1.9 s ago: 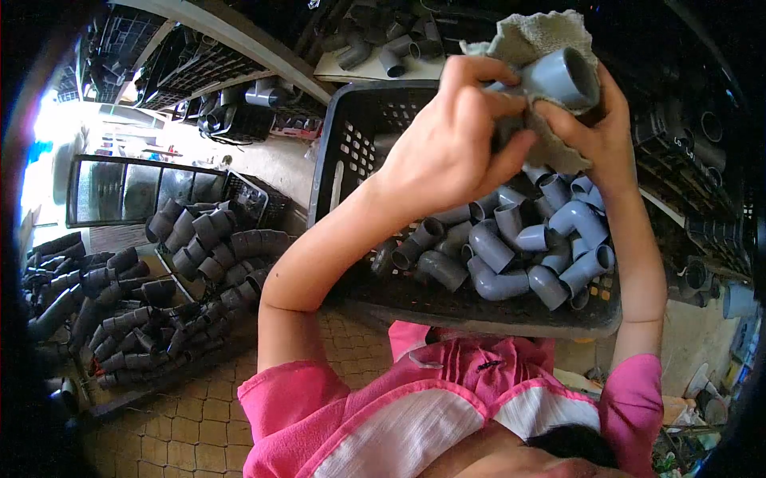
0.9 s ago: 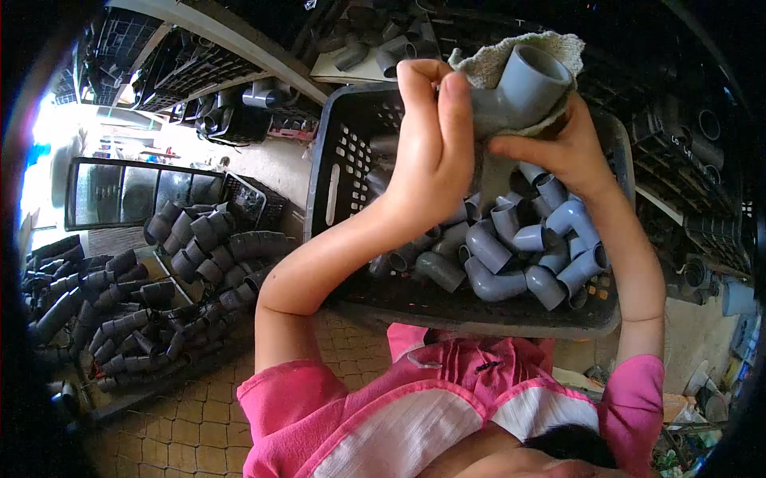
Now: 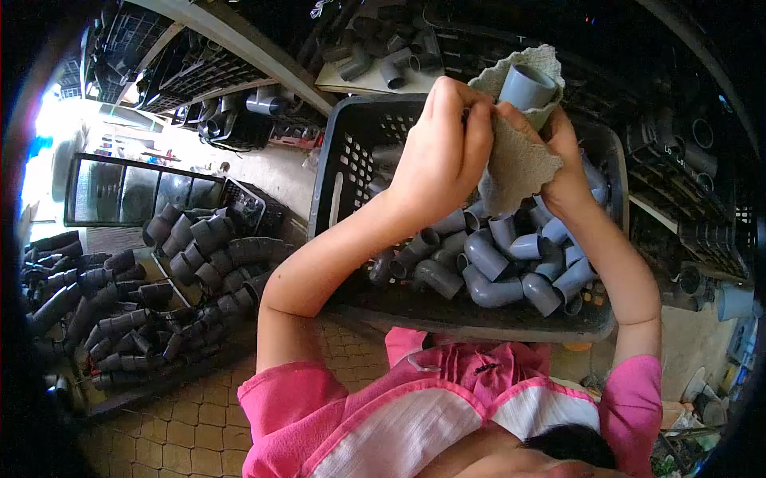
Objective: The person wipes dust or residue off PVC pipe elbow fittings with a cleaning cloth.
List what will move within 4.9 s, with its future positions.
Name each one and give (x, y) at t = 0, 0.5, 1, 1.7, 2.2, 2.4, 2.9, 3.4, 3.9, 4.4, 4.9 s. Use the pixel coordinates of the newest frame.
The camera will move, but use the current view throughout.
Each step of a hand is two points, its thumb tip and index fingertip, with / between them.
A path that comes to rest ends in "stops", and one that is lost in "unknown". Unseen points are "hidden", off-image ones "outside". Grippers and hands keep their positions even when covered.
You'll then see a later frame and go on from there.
pale green cleaning cloth: (519, 149) (538, 132) (518, 150) (538, 110) (509, 140) (506, 144) (530, 85) (517, 144) (519, 102) (537, 130) (538, 136)
large gray PVC elbow fitting: (522, 96) (484, 101) (486, 120) (491, 95) (485, 94) (475, 95) (466, 80) (486, 105) (465, 83) (503, 123) (507, 130)
left hand: (491, 112)/(474, 100) (418, 58)/(449, 80) (460, 80)/(453, 88) (475, 86)/(472, 76) (477, 116)/(477, 51) (466, 114)/(460, 65) (479, 108)/(452, 76) (489, 131)/(467, 82) (480, 118)/(449, 68) (490, 147)/(484, 98) (492, 157)/(490, 110)
right hand: (502, 108)/(504, 93) (555, 87)/(524, 87) (533, 94)/(490, 91) (502, 111)/(501, 91) (512, 113)/(497, 113) (503, 126)/(492, 114) (539, 114)/(519, 64) (508, 129)/(519, 78) (510, 117)/(527, 71) (503, 151)/(512, 99) (511, 164)/(508, 115)

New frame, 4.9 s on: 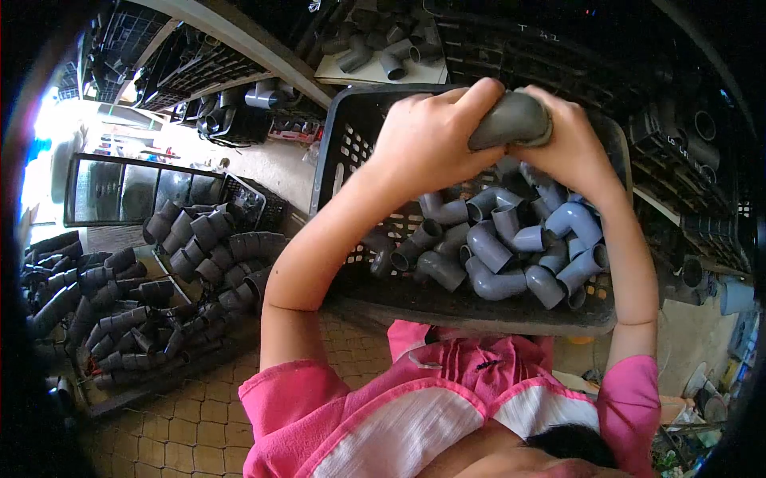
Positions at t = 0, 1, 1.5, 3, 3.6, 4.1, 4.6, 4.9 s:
pale green cleaning cloth: (541, 125) (531, 168) (550, 116) (518, 142) (535, 168) (532, 146) (503, 121) (509, 140)
large gray PVC elbow fitting: (510, 119) (501, 108) (460, 66) (500, 106) (522, 120) (506, 148) (476, 143) (462, 122)
left hand: (495, 146)/(493, 98) (508, 138)/(497, 85) (464, 61)/(457, 48) (504, 139)/(486, 95) (489, 88)/(497, 96) (496, 134)/(484, 127) (465, 85)/(451, 105) (441, 66)/(447, 82)
right hand: (514, 154)/(511, 105) (507, 152)/(507, 118) (496, 171)/(547, 79) (512, 97)/(490, 98) (570, 64)/(503, 82) (538, 72)/(508, 109) (531, 89)/(502, 127) (514, 107)/(493, 103)

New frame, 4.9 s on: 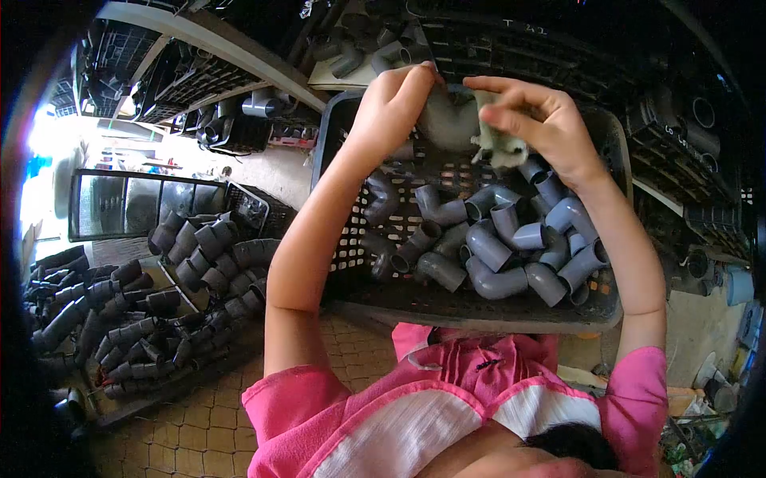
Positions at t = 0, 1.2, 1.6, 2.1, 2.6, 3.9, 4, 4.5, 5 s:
pale green cleaning cloth: (498, 139) (501, 147) (503, 145) (496, 138) (499, 125) (503, 112) (507, 107) (534, 78) (480, 154)
large gray PVC elbow fitting: (450, 123) (473, 148) (371, 64) hidden hidden hidden hidden hidden hidden
small gray PVC elbow fitting: (436, 210) (436, 210) (436, 210) (436, 210) (436, 210) (456, 195) (468, 170) (466, 123) (476, 94)
left hand: (426, 68)/(434, 83) (477, 129)/(466, 109) (357, 61)/(350, 48) (379, 8)/outside (397, 17)/outside (445, 218)/(441, 184) (458, 198)/(452, 161) (454, 150)/(443, 102) (463, 149)/(456, 92)
right hand: (500, 104)/(480, 102) (511, 147)/(495, 122) (502, 154)/(496, 138) (497, 144)/(488, 136) (507, 135)/(495, 122) (501, 112)/(501, 99) (512, 85)/(499, 82) (573, 58)/(514, 47) (484, 100)/(477, 81)

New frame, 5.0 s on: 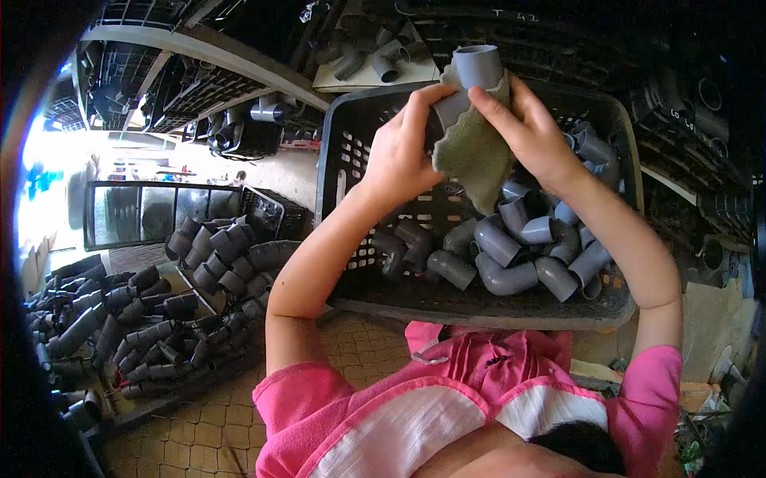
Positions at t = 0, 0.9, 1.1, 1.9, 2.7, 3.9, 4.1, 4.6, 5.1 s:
pale green cleaning cloth: (476, 149) (486, 120) (504, 115) (460, 117) (492, 116) (507, 96) (513, 103) (499, 83) (530, 164)
small gray PVC elbow fitting: (469, 88) (473, 127) (474, 136) hidden (453, 119) (470, 82) (467, 82) (474, 89) (493, 101)
left hand: (461, 144)/(448, 87) (436, 96)/(484, 107) (450, 105)/(489, 143) (444, 109)/(483, 136) (419, 83)/(467, 116) unknown
right hand: (475, 94)/(470, 74) (502, 60)/(487, 48) (504, 66)/(500, 53) (476, 147)/(464, 92) (489, 139)/(485, 100) (481, 123)/(481, 90) (480, 132)/(477, 90) (500, 109)/(509, 75) (502, 152)/(487, 125)

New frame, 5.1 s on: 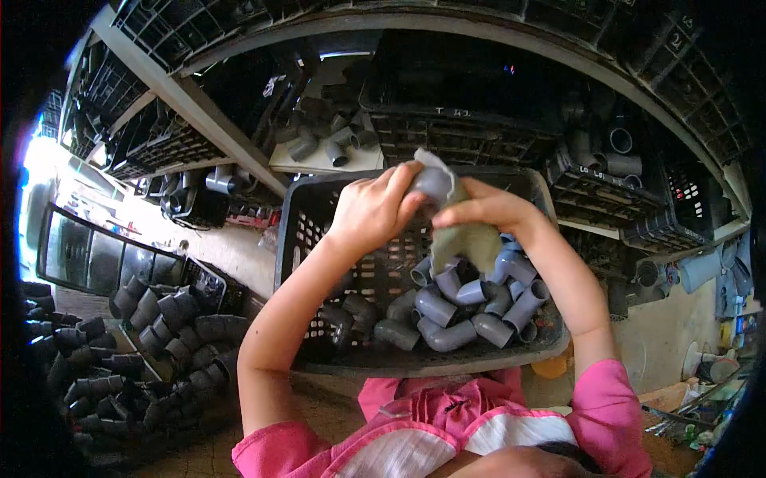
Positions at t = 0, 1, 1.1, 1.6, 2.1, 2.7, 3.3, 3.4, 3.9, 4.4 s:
pale green cleaning cloth: (461, 233) (440, 180) (439, 177) (455, 227) (446, 178) (441, 162) (456, 156) (452, 157) (458, 157) (455, 166)
small gray PVC elbow fitting: (431, 185) (424, 184) (421, 181) (423, 175) (379, 145) (418, 190) (428, 184) (424, 185) (434, 195) (435, 199)
left hand: (423, 195)/(414, 168) (411, 177)/(405, 177) (412, 178)/(405, 179) (412, 182)/(413, 152) (350, 133)/(376, 134) (436, 196)/(408, 181) (440, 195)/(416, 163) (435, 188)/(407, 168) (425, 173)/(417, 176) (428, 181)/(408, 175)
right hand: (439, 225)/(425, 205) (428, 211)/(435, 187) (435, 206)/(445, 180) (449, 174)/(425, 193) (466, 139)/(439, 147) (512, 139)/(427, 158) (448, 152)/(437, 152) (444, 154)/(433, 153) (451, 153)/(434, 154) (453, 161)/(427, 161)

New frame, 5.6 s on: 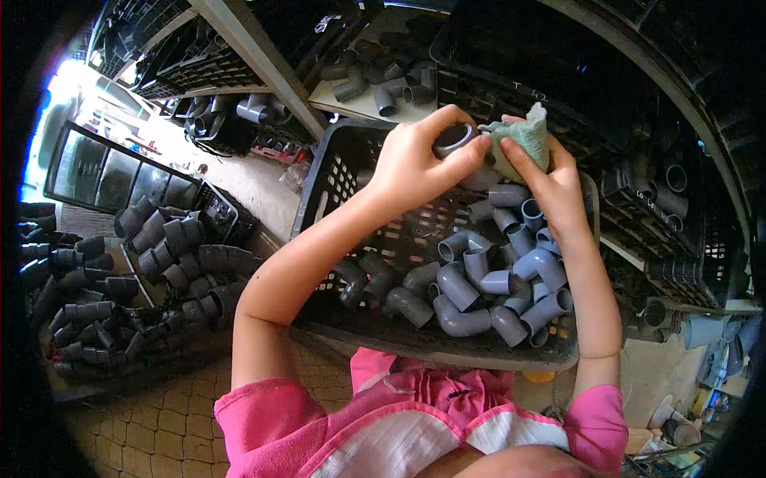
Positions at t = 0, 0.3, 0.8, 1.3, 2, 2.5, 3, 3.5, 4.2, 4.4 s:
pale green cleaning cloth: (524, 141) (527, 143) (515, 147) (512, 155) (552, 132) (525, 143) (509, 156) (538, 167) (542, 153) (542, 152)
small gray PVC elbow fitting: (469, 155) (485, 155) (464, 157) (463, 161) (495, 121) (537, 134) (510, 122) (538, 139) (498, 112) (511, 117)
left hand: (478, 149)/(462, 138) (486, 179)/(489, 151) (460, 110)/(452, 111) (469, 134)/(460, 125) (477, 126)/(454, 100) (506, 179)/(497, 138) (466, 122)/(476, 134) (493, 144)/(487, 137) (472, 126)/(448, 113) (492, 156)/(469, 120)
right hand: (505, 145)/(507, 126) (506, 149)/(511, 122) (499, 152)/(500, 126) (501, 154)/(501, 127) (576, 128)/(548, 99) (514, 143)/(532, 111) (496, 163)/(508, 128) (519, 177)/(529, 106) (513, 151)/(526, 108) (507, 154)/(526, 113)

